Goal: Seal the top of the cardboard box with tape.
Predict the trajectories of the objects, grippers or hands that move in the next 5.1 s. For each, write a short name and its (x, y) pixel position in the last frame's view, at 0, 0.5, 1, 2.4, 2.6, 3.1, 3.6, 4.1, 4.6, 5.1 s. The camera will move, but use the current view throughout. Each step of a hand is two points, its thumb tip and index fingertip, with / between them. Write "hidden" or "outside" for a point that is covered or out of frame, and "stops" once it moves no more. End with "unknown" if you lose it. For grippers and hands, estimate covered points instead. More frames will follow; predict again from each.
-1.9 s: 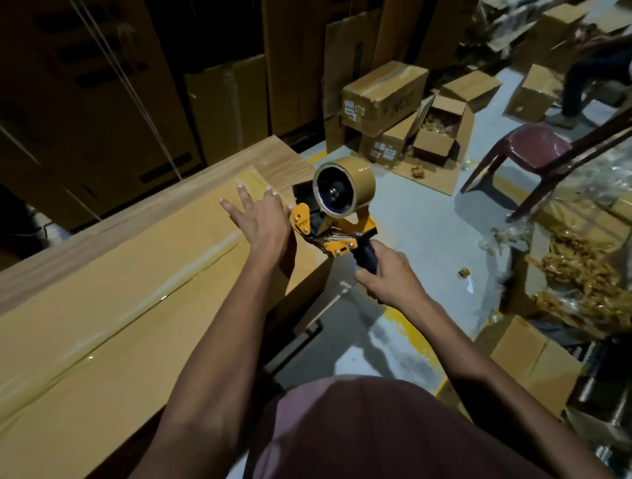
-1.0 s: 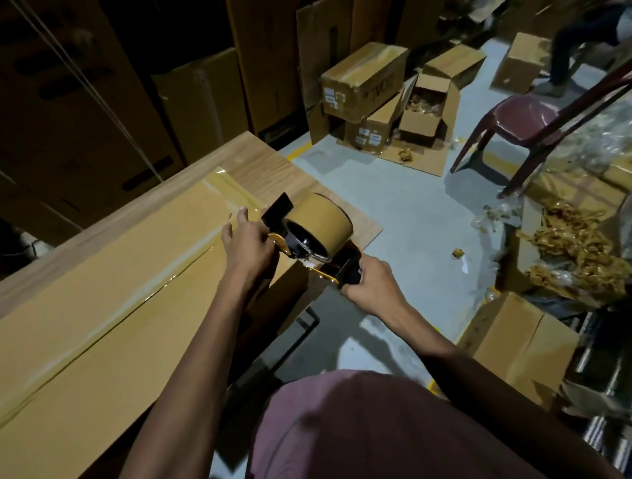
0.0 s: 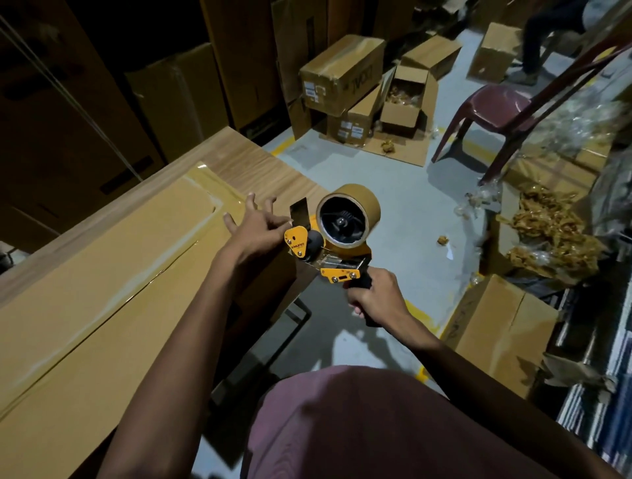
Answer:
orange tape dispenser with brown tape roll: (338, 245) (344, 250) (353, 258) (358, 279) (367, 269) (343, 253) (313, 210) (304, 206) (302, 199) (302, 199)
left hand: (287, 223)/(291, 225) (288, 228)/(292, 232) (300, 240)/(304, 236) (305, 248)/(301, 249) (305, 246)/(304, 246) (309, 242)/(298, 199) (309, 224)/(278, 180) (248, 213)/(224, 185) (243, 203)/(220, 189) (246, 210)/(205, 169)
right hand: (355, 299)/(353, 295) (363, 303)/(366, 301) (368, 312)/(370, 313) (379, 335)/(376, 338) (371, 326)/(369, 327) (327, 289)/(330, 290) (309, 238)/(309, 237) (295, 225)/(301, 227) (254, 205)/(251, 204) (243, 185)/(244, 201)

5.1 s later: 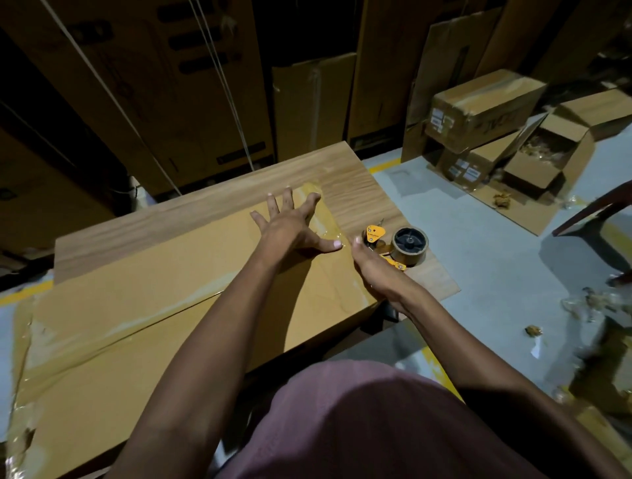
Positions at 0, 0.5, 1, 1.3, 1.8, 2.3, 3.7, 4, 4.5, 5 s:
left hand: (339, 247)/(314, 191) (335, 245)/(308, 186) (318, 237)/(309, 187) (314, 224)/(307, 183) (312, 221)/(310, 185) (312, 187)/(310, 188) (313, 198)/(300, 173) (318, 211)/(304, 185) (297, 228)/(273, 207) (197, 299)/(166, 280)
right hand: (348, 228)/(340, 234) (327, 189)/(327, 201) (318, 181)/(311, 189) (310, 189)/(308, 192) (319, 213)/(327, 232) (315, 196)/(317, 221) (388, 275)/(389, 314) (360, 285)/(355, 278) (318, 251)/(329, 226) (277, 265)/(285, 238)

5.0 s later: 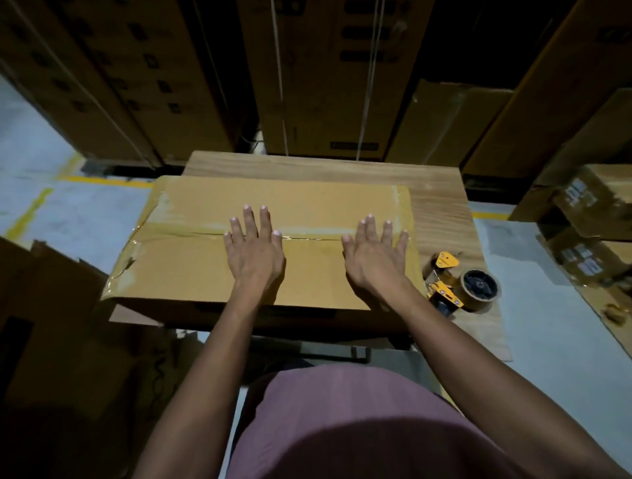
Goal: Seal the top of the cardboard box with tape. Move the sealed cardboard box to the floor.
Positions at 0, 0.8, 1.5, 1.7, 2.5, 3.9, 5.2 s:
long cardboard box with taped seams: (276, 242) (276, 242) (276, 242) (276, 242) (276, 242) (243, 227) outside
left hand: (273, 231)/(259, 206) (157, 234)/(148, 204) (106, 252)/(122, 251) (108, 261)/(125, 264) (114, 260)/(110, 292) (241, 171)/(229, 176) outside/(601, 263)
right hand: (347, 236)/(363, 219) (185, 243)/(197, 229) (132, 211)/(156, 196) (125, 231)/(150, 210) (128, 223)/(153, 202) (226, 260)/(273, 286) outside

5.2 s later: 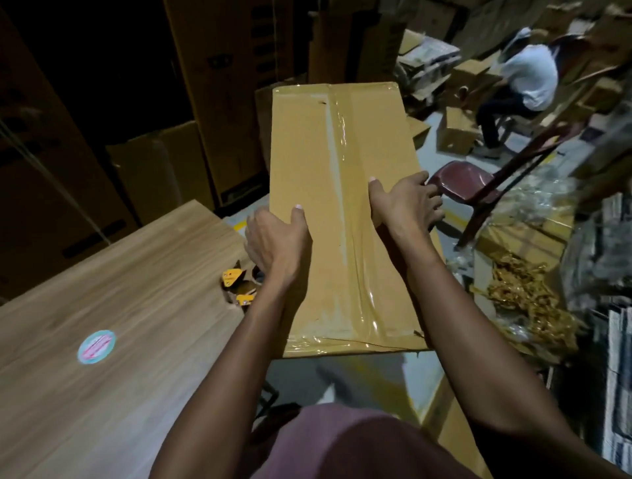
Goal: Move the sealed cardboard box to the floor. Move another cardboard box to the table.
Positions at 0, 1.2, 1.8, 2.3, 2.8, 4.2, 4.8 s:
long cardboard box with taped seams: (348, 217) (363, 303) (366, 312) (362, 300) stops
left hand: (294, 203)/(280, 214) (356, 309)/(350, 324) unknown
right hand: (375, 175)/(430, 173) (377, 284)/(384, 283) (375, 298)/(379, 295) (384, 296)/(387, 296) (380, 250)/(379, 250) unknown

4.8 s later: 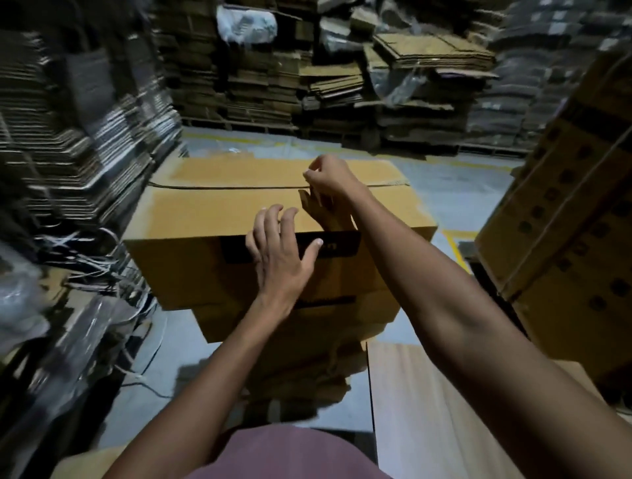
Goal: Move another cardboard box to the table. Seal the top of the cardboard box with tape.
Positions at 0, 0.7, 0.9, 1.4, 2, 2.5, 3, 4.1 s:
Crompton cardboard box: (281, 217) (283, 216) (296, 214) (438, 291) outside outside outside outside
left hand: (315, 241)/(291, 215) (317, 238)/(286, 223) (323, 244)/(293, 221) (394, 320)/(373, 261) outside outside outside outside
right hand: (307, 174)/(312, 180) (299, 162)/(318, 164) (322, 158)/(342, 163) (534, 270)/(574, 296) outside outside outside outside

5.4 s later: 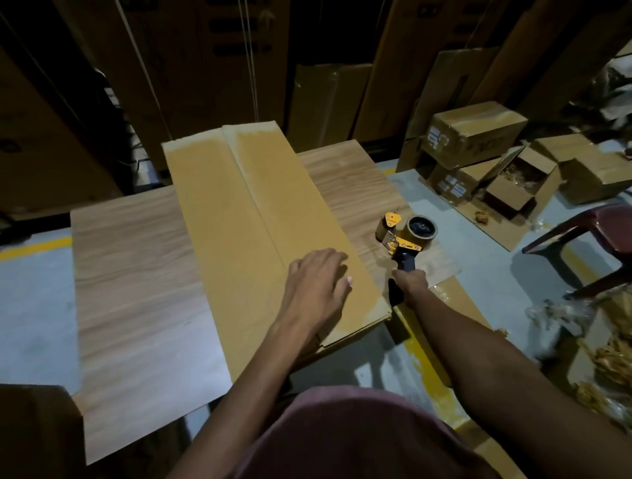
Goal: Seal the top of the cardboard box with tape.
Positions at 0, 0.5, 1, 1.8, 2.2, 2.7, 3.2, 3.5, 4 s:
orange tape dispenser with brown tape roll: (406, 238) (404, 233) (363, 190) (312, 233) (322, 239) (373, 197) (342, 195) (325, 170) (271, 122)
left hand: (348, 274)/(345, 255) (377, 244)/(371, 236) (284, 182)/(325, 219) (248, 221)/(260, 212) (249, 219)/(264, 235) (309, 194)/(322, 210) (292, 197)/(297, 199) (272, 180)/(276, 170) (236, 119)/(235, 115)
right hand: (393, 277)/(410, 283) (407, 243)/(400, 241) (392, 259)/(382, 241) (292, 301)/(296, 281) (292, 296)/(305, 289) (373, 247)/(374, 231) (363, 248)/(360, 233) (342, 219)/(337, 186) (276, 174)/(283, 159)

